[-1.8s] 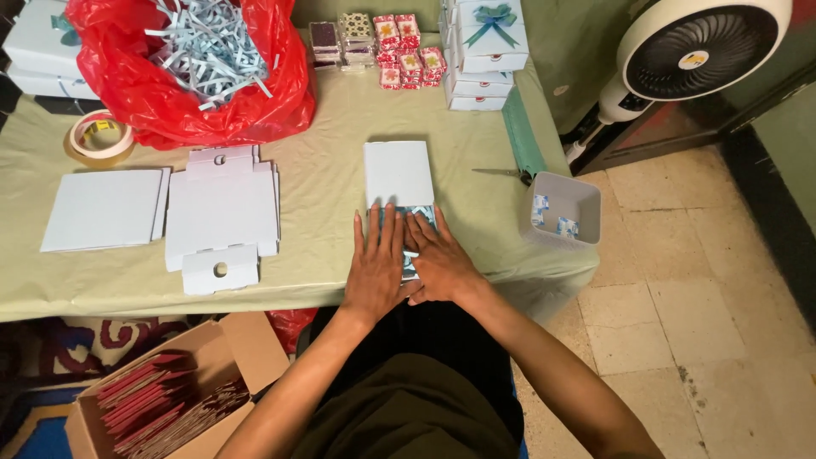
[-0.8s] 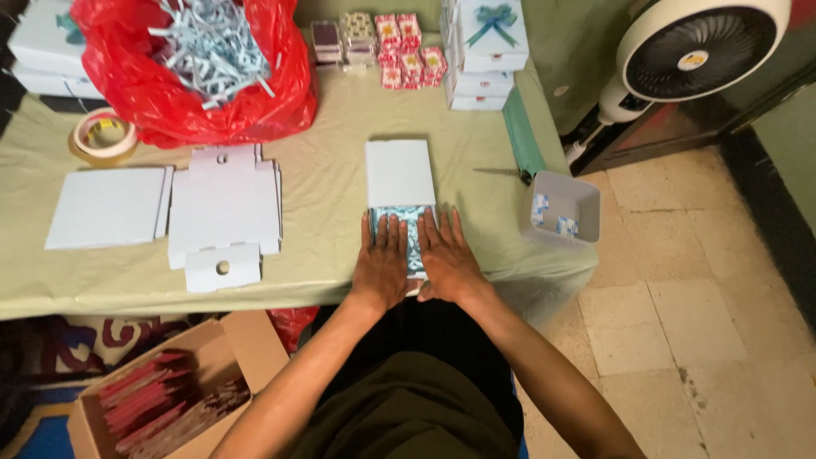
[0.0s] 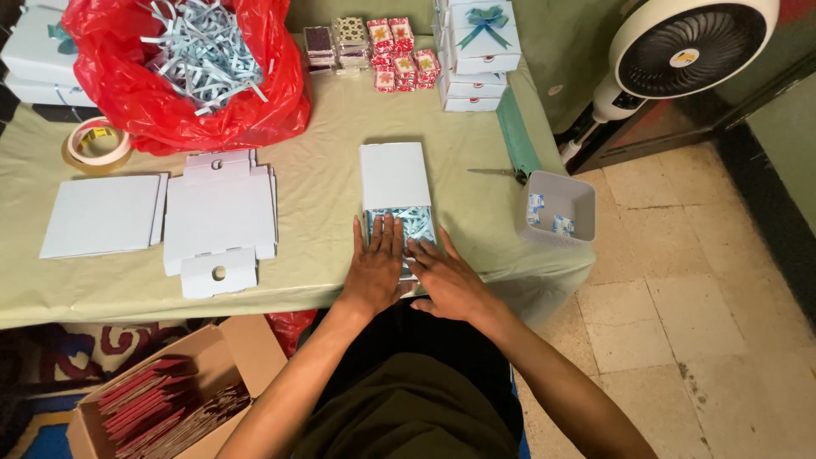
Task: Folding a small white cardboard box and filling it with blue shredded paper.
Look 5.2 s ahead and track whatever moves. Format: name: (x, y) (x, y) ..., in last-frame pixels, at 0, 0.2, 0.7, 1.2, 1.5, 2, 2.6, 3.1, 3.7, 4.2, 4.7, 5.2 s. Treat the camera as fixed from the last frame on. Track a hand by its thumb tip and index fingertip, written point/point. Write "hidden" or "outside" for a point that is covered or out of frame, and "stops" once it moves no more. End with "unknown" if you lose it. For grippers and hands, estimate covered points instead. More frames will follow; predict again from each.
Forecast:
left hand: (413, 286)/(399, 222) (412, 292)/(400, 221) (411, 299)/(404, 263) (413, 298)/(404, 260) (418, 278)/(400, 231) (415, 286)/(397, 234) (425, 296)/(397, 228) stops
right hand: (413, 308)/(407, 259) (417, 309)/(408, 250) (408, 307)/(405, 262) (416, 304)/(404, 262) (413, 263)/(409, 226) (407, 260)/(406, 227) (412, 259)/(408, 226) (409, 251)/(415, 216) (412, 256)/(415, 217) (407, 247)/(405, 217) stops

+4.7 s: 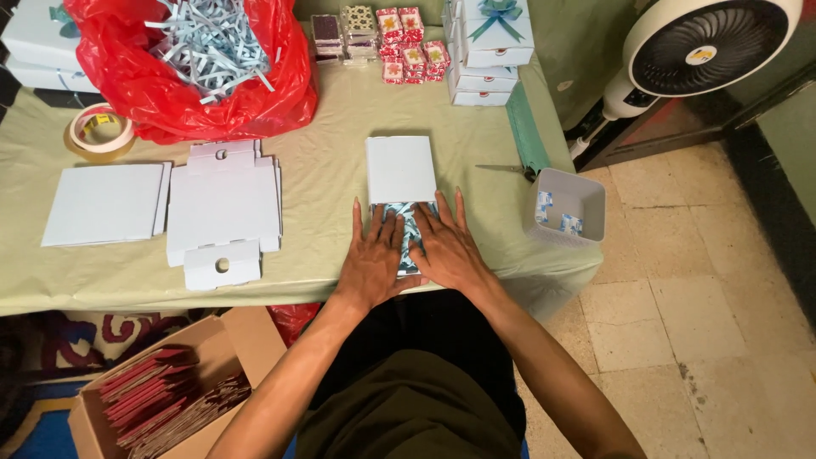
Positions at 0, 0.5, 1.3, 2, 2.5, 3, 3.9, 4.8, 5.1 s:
left hand: (430, 282)/(401, 220) (431, 280)/(403, 218) (425, 281)/(400, 220) (425, 280)/(400, 224) (427, 278)/(401, 224) (426, 280)/(400, 215) (413, 289)/(398, 263) (417, 282)/(400, 256) (414, 287)/(397, 237)
right hand: (410, 243)/(414, 208) (415, 242)/(409, 212) (403, 247)/(405, 207) (403, 247)/(405, 209) (403, 246)/(415, 207) (403, 245)/(419, 206) (416, 278)/(405, 255) (418, 278)/(409, 261) (415, 278)/(409, 267)

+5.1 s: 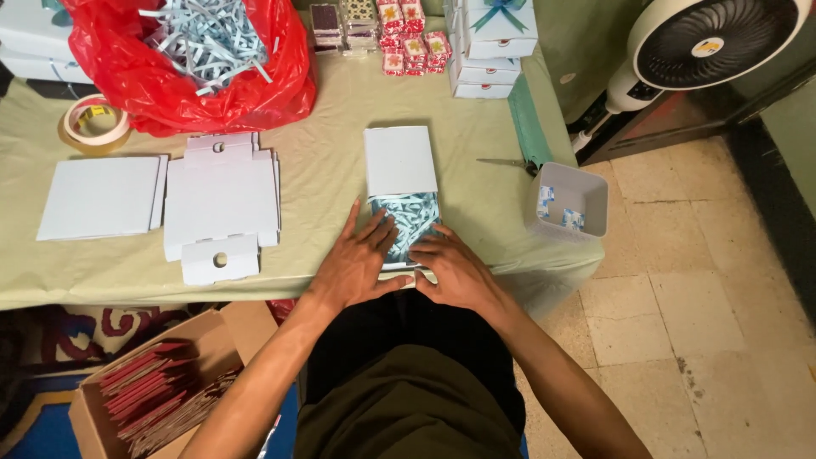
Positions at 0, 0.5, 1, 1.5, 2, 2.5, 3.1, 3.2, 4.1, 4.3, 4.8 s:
left hand: (414, 281)/(397, 231) (422, 279)/(404, 214) (427, 295)/(402, 204) (399, 296)/(387, 237) (402, 290)/(388, 246) (399, 291)/(391, 255) (399, 289)/(387, 251) (401, 296)/(388, 253) (434, 273)/(402, 214) (436, 281)/(415, 220) (436, 274)/(419, 228)
right hand: (415, 272)/(409, 261) (426, 261)/(410, 241) (420, 254)/(411, 225) (385, 274)/(386, 242) (385, 276)/(388, 241) (388, 280)/(391, 248) (391, 279)/(385, 240) (393, 278)/(385, 237) (411, 241)/(416, 211) (422, 236)/(420, 208) (423, 183)/(424, 165)

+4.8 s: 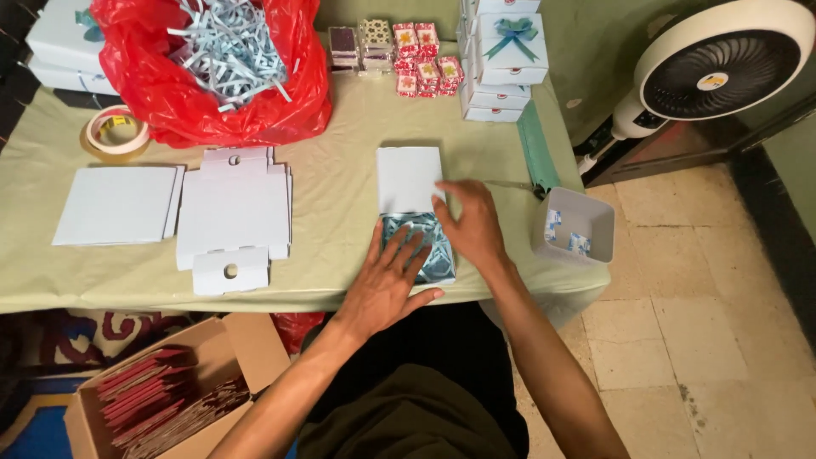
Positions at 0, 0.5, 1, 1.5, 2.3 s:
left hand: (445, 294)/(429, 247) (444, 300)/(435, 269) (433, 289)/(416, 260) (417, 283)/(398, 251) (405, 264)/(394, 237)
right hand: (434, 202)/(435, 185) (409, 88)/(406, 81) (372, 46)/(398, 36) (359, 47)/(389, 38) (360, 61)/(364, 10)

